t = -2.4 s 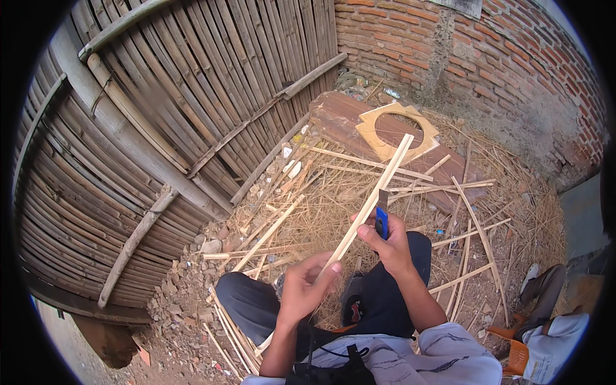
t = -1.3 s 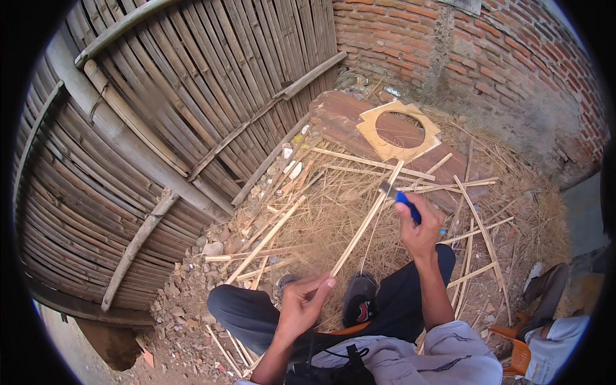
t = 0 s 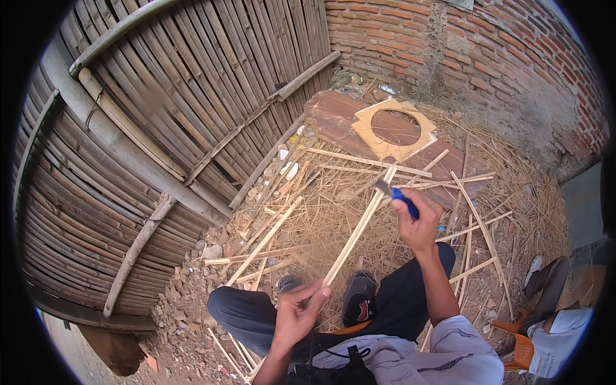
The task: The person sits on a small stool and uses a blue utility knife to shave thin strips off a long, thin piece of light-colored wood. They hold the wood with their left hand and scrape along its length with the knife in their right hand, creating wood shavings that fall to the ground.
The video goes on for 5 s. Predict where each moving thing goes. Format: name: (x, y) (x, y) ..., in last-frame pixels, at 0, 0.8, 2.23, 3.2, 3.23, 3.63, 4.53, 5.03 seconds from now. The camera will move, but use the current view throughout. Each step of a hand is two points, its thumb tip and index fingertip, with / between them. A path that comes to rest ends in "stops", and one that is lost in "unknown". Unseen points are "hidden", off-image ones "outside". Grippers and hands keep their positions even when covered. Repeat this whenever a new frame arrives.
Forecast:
long light-colored wood strip: (332, 273) (338, 247) (332, 275) (339, 251) (338, 253) (309, 285) (345, 263) (341, 260)
blue utility knife: (399, 197) (353, 253) (402, 191) (360, 246) (364, 239) (419, 177) (401, 215) (395, 206)
left hand: (327, 291)/(325, 279) (333, 273)/(328, 258) (327, 295)/(319, 282) (332, 282)/(320, 266) (331, 283)/(319, 268) (312, 297)/(304, 288) (337, 285)/(335, 279) (339, 274)/(340, 269)
right hand: (393, 200)/(400, 192) (347, 258)/(355, 246) (397, 193)/(403, 186) (355, 249)/(364, 237) (360, 242)/(368, 230) (414, 180)/(418, 176) (380, 220)/(372, 207) (374, 213)/(370, 205)

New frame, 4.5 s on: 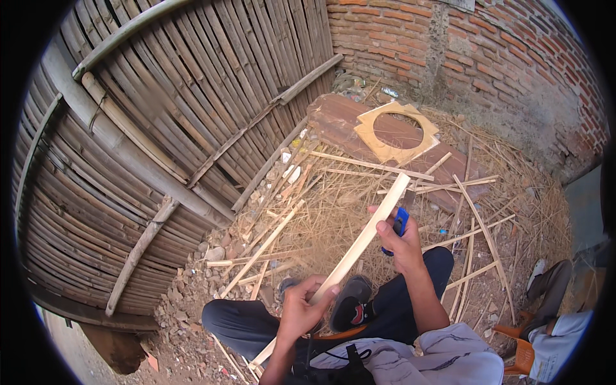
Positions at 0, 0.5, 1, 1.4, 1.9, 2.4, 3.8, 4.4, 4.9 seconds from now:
long light-colored wood strip: (343, 268) (340, 264) (337, 267) (337, 273) (342, 264) (329, 295) (328, 286) (337, 275) (303, 297)
blue utility knife: (399, 220) (394, 211) (392, 223) (396, 241) (361, 260) (411, 199) (390, 241) (359, 266) (418, 187)
left hand: (336, 289)/(333, 283) (337, 278)/(338, 273) (338, 275)/(337, 272) (341, 275)/(340, 271) (338, 274)/(340, 271) (330, 296)/(330, 294) (332, 293)/(324, 293) (341, 284)/(331, 285) (312, 297)/(304, 300)
right hand: (378, 225)/(371, 212) (373, 218)/(369, 209) (369, 229)/(365, 215) (380, 242)/(377, 223) (353, 267)/(361, 255) (408, 204)/(412, 198) (385, 245)/(393, 233) (355, 272)/(363, 260) (412, 196)/(419, 187)

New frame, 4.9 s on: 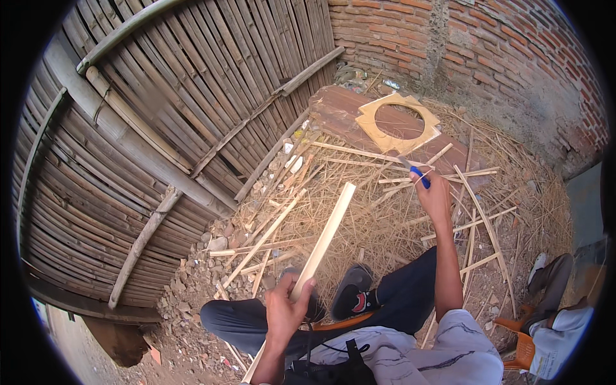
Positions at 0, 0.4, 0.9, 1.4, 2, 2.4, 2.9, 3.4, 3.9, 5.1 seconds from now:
long light-colored wood strip: (303, 281) (309, 272) (317, 266) (329, 253) (347, 250) (342, 255) (315, 281) (340, 252) (321, 280) (332, 271)
blue utility knife: (417, 173) (418, 218) (428, 210) (395, 225) (360, 254) (356, 253) (438, 170) (358, 249) (433, 185) (408, 213)
left hand: (312, 282)/(304, 284) (315, 271)/(308, 275) (322, 269)/(315, 272) (330, 267)/(326, 264) (342, 269)/(350, 262) (338, 271)/(346, 264) (323, 282)/(329, 277) (338, 269)/(340, 262) (327, 284)/(329, 280) (335, 277)/(329, 272)
right hand: (411, 182)/(417, 174) (423, 228)/(422, 217) (423, 222)/(432, 209) (385, 232)/(392, 220) (352, 265)/(361, 247) (351, 262)/(359, 246) (425, 177)/(430, 171) (352, 258)/(361, 243) (423, 189)/(429, 183) (395, 212)/(386, 196)

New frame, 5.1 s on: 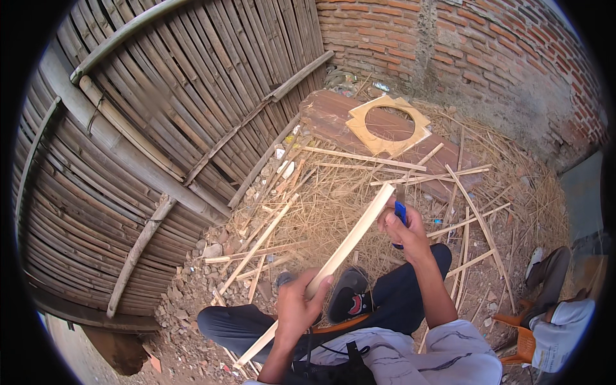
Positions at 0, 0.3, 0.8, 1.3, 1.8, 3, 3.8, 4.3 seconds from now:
long light-colored wood strip: (325, 273) (335, 273) (348, 254) (362, 213) (386, 192) (350, 201) (369, 183) (354, 219)
blue utility knife: (399, 214) (414, 207) (459, 186) (468, 188) (363, 255) (406, 193) (352, 249) (392, 192)
left hand: (329, 279)/(323, 274) (338, 285)/(327, 265) (300, 316)/(275, 285) (299, 280)/(288, 285) (335, 274)/(325, 277) (310, 283)/(302, 291) (329, 273)/(325, 280) (316, 292)/(313, 302)
right hand: (386, 213)/(378, 198) (391, 206)/(390, 210) (450, 175)/(446, 180) (478, 177)/(462, 170) (355, 263)/(365, 248) (402, 195)/(406, 189) (347, 255)/(355, 243) (388, 194)/(394, 185)

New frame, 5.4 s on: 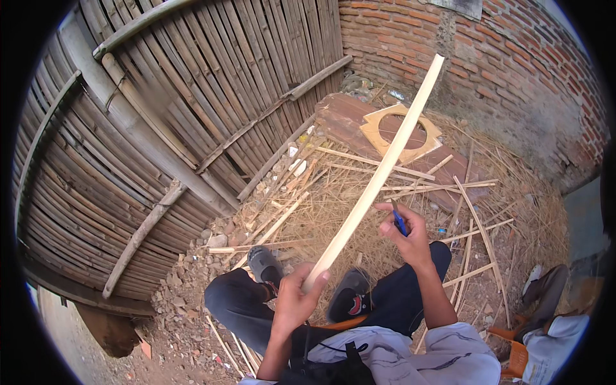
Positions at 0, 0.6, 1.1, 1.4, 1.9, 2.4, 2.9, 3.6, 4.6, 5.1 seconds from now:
long light-colored wood strip: (367, 199) (378, 207) (381, 188) (376, 185) (357, 231) (369, 191) (371, 195) (355, 214) (361, 235) (340, 201)
blue utility knife: (399, 220) (387, 230) (360, 247) (356, 244) (445, 155) (366, 239) (358, 242) (415, 188) (439, 163) (408, 225)
left hand: (326, 275)/(322, 272) (337, 261)/(327, 263) (342, 255)/(334, 257) (338, 256)/(331, 259) (316, 288)/(309, 292) (329, 266)/(327, 270) (333, 266)/(335, 274) (316, 279)/(316, 292) (320, 291)/(313, 294) (307, 272)/(300, 280)
right hand: (380, 224)/(380, 210) (369, 231)/(370, 224) (353, 253)/(361, 242) (351, 251)/(359, 239) (441, 161)/(440, 162) (360, 243)/(366, 232) (351, 250)/(357, 238) (411, 190)/(411, 187) (437, 162)/(437, 162) (408, 236)/(410, 223)

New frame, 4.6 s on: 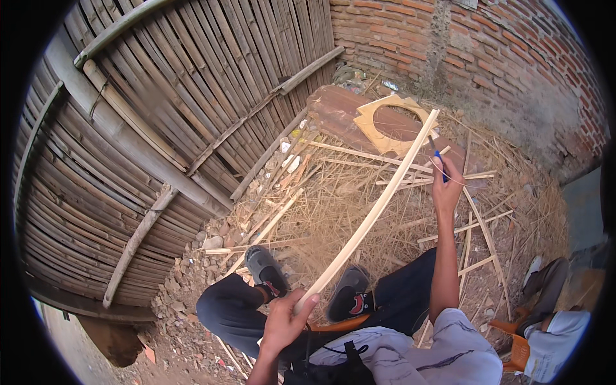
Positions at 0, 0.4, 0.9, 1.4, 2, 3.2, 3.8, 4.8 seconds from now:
long light-colored wood strip: (357, 238) (334, 203) (364, 203) (368, 204) (370, 186) (342, 220) (365, 191) (350, 246)
blue utility knife: (438, 158) (406, 222) (392, 219) (379, 224) (350, 259) (408, 186) (348, 261) (448, 151)
left hand: (317, 298)/(310, 301) (303, 279)/(296, 287) (327, 270)/(318, 280) (334, 263)/(326, 262) (349, 268)/(330, 261) (323, 284)/(317, 286) (349, 270)/(334, 263) (316, 292)/(305, 300)
right hand: (436, 158)/(436, 157) (406, 233)/(408, 219) (372, 224)/(368, 216) (354, 232)/(355, 223) (346, 265)/(351, 252) (406, 190)/(404, 189) (343, 268)/(349, 255) (443, 156)/(441, 156)

